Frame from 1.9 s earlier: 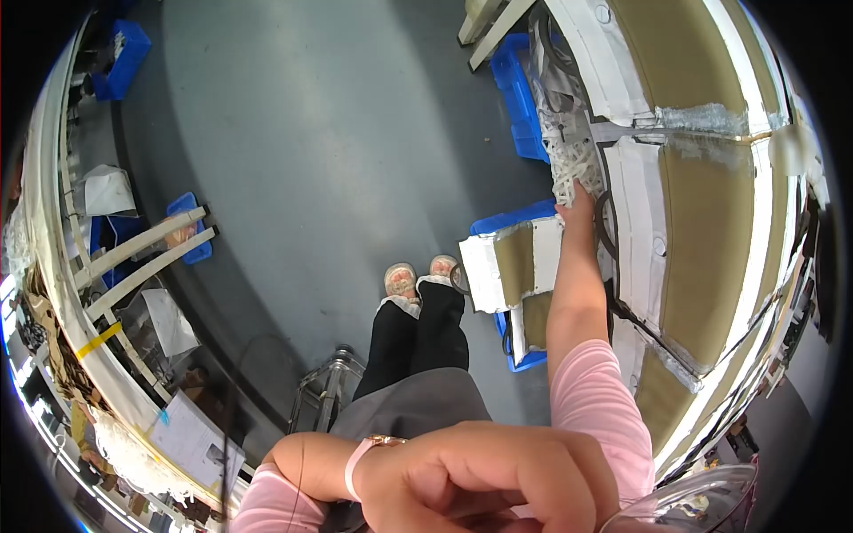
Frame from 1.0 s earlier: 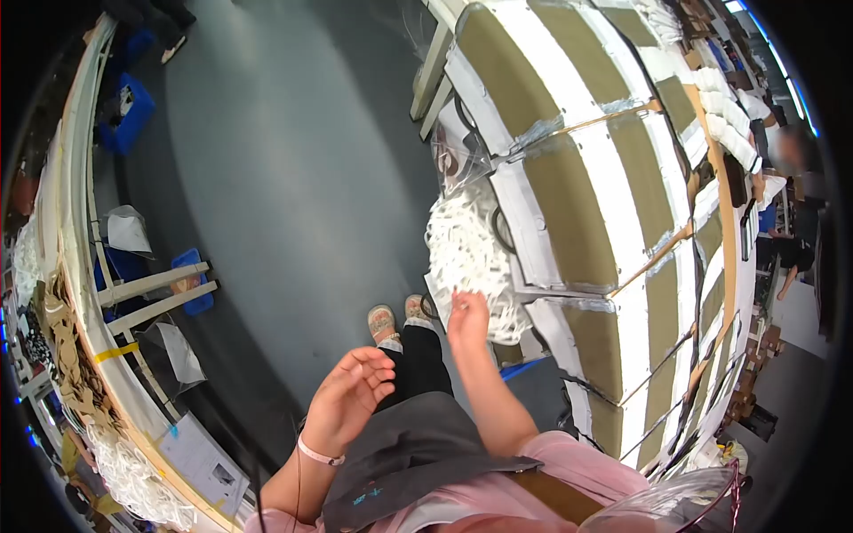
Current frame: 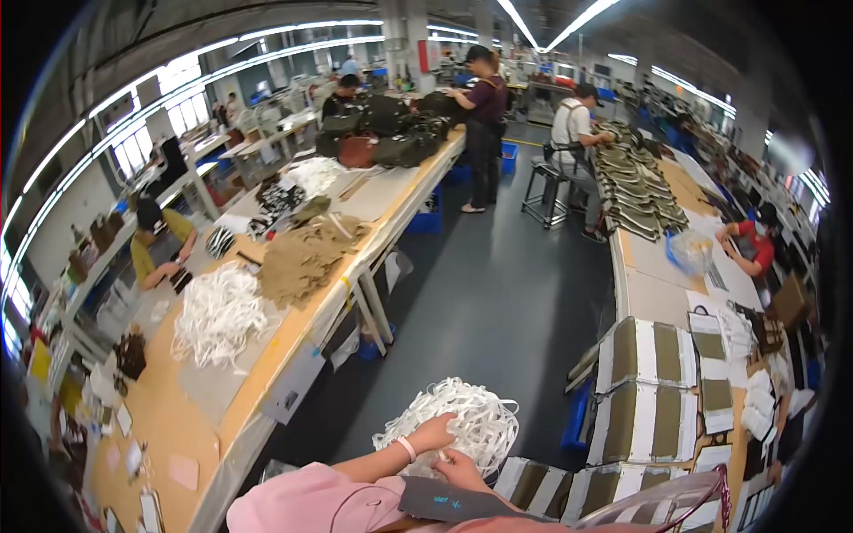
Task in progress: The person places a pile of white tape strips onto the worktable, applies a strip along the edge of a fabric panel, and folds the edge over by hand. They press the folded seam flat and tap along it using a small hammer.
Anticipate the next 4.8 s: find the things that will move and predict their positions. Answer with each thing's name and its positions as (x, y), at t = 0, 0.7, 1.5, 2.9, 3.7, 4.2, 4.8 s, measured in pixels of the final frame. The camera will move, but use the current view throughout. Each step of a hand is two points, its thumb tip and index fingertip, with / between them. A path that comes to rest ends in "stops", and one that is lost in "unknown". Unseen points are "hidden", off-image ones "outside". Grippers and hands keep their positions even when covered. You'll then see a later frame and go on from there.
pile of white tape strips: (453, 424) (481, 503) outside hidden hidden hidden hidden
left hand: (452, 438)/(456, 416) outside/(472, 528) outside unknown
right hand: (430, 463)/(432, 462) outside unknown

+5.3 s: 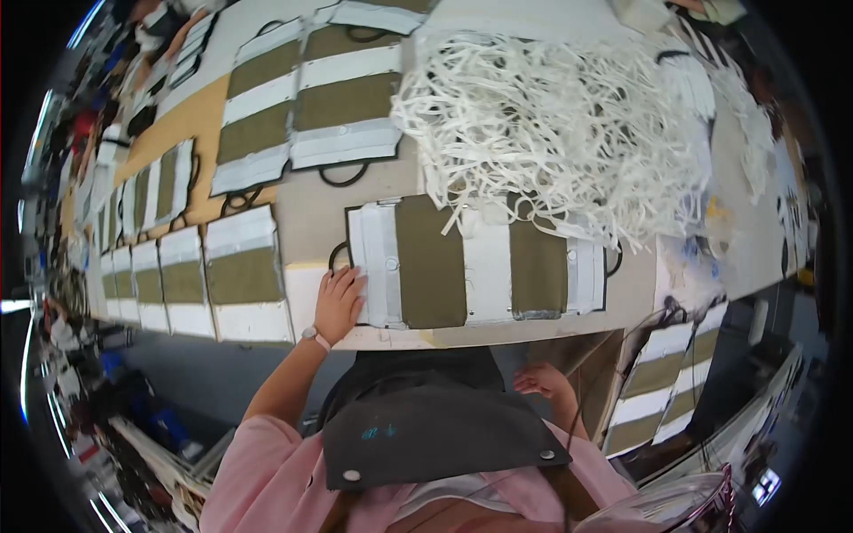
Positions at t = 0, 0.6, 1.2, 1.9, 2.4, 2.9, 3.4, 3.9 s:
shiny metal stool: hidden hidden hidden (443, 362) (444, 370) (456, 400) (481, 405) hidden
right hand: (522, 365)/(517, 368) (461, 295)/(453, 294) (474, 269)/(468, 270) (466, 363)/(489, 360) (416, 323)/(441, 309) (420, 366)/(438, 344) (488, 389)/(491, 394) (502, 391)/(499, 397)

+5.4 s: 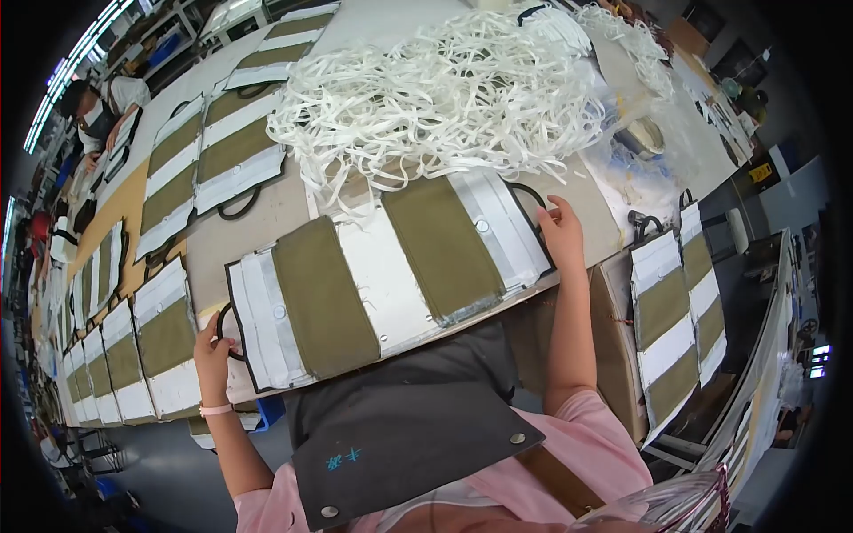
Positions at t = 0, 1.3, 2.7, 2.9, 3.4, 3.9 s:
olive and white fabric panel with handles: (389, 280) (382, 297) stops
small hammer: (638, 229) (633, 256) (581, 241) stops
clear plastic bag: (642, 140) (642, 140) (642, 140) (642, 140) (643, 140) (625, 109)
left hand: (224, 341)/(219, 312) (216, 344)/(207, 327) (223, 337)/(216, 327) (226, 338)/(221, 330) (224, 343)/(216, 330) (215, 318)/(211, 296)
right hand: (542, 212)/(549, 200) (626, 259)/(638, 243) (620, 318)/(628, 303) (640, 263)/(645, 246) (681, 120)/(684, 116) (611, 146)/(614, 125)

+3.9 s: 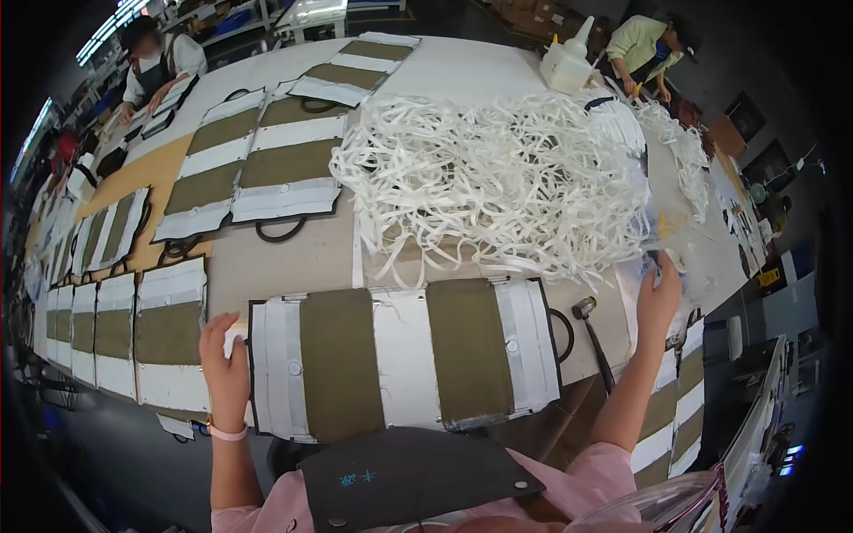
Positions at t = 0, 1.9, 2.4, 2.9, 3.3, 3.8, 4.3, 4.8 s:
clear plastic bag: (673, 247) (667, 263) stops
right hand: (650, 274)/(658, 255) (662, 485)/(636, 521) (594, 457)/(567, 486) (438, 239)/(436, 236) (428, 222)/(432, 215) (456, 192)/(455, 196) (622, 212)/(615, 200) (465, 368)/(460, 356)

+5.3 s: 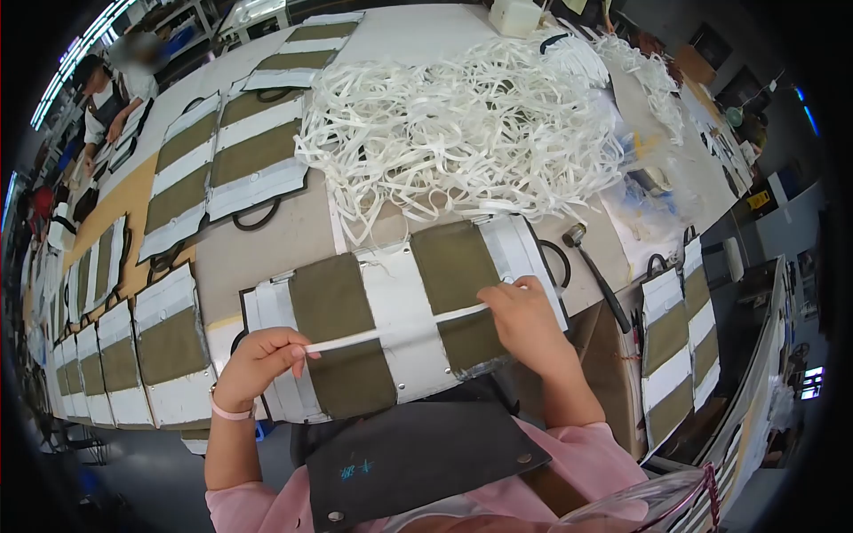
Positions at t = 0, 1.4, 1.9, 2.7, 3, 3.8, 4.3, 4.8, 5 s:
single white tape strip: (397, 328) (312, 322) (279, 303) (283, 290) (285, 289) (284, 287) (287, 290) (295, 291) (295, 288)
left hand: (302, 349)/(313, 352) (289, 334)/(293, 327) (254, 310)/(250, 299) (256, 303)/(252, 300) (256, 299)/(252, 299) (250, 307)/(244, 300) (278, 330)/(266, 300) (279, 335)/(267, 300) (288, 335)/(274, 299)
right hand: (497, 307)/(483, 294) (317, 312)/(313, 298) (285, 301)/(288, 308) (287, 291)/(301, 294) (290, 289)/(304, 292) (289, 289)/(303, 292) (290, 288)/(304, 291) (326, 301)/(300, 289) (322, 293)/(295, 284)

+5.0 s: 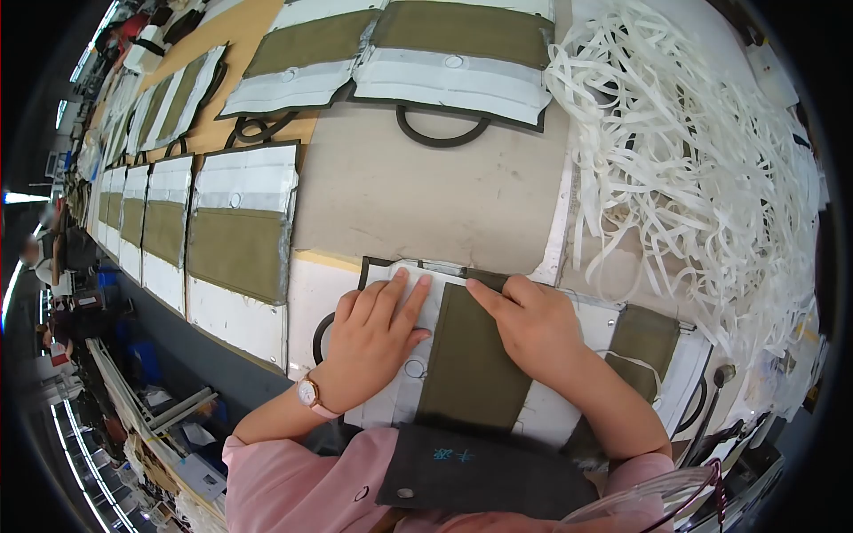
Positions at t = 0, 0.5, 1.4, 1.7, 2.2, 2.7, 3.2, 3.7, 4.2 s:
single white tape strip: (464, 281) (468, 279) (521, 300) (516, 323) (533, 294) (535, 296) (571, 306) stops
left hand: (419, 333)/(424, 281) (425, 325)/(432, 274) (444, 332)/(447, 280) (436, 331)/(428, 275) (443, 331)/(457, 282) (448, 329)/(457, 279) (483, 351)/(491, 278) (499, 353)/(518, 288) (529, 365)/(553, 296)
right hand: (501, 312)/(472, 284) (499, 312)/(478, 282) (562, 336)/(542, 310) (557, 364)/(534, 340) (570, 321)/(551, 301) (570, 320)/(548, 301) (601, 315)/(610, 324) (599, 309)/(606, 319) (597, 307)/(605, 316)

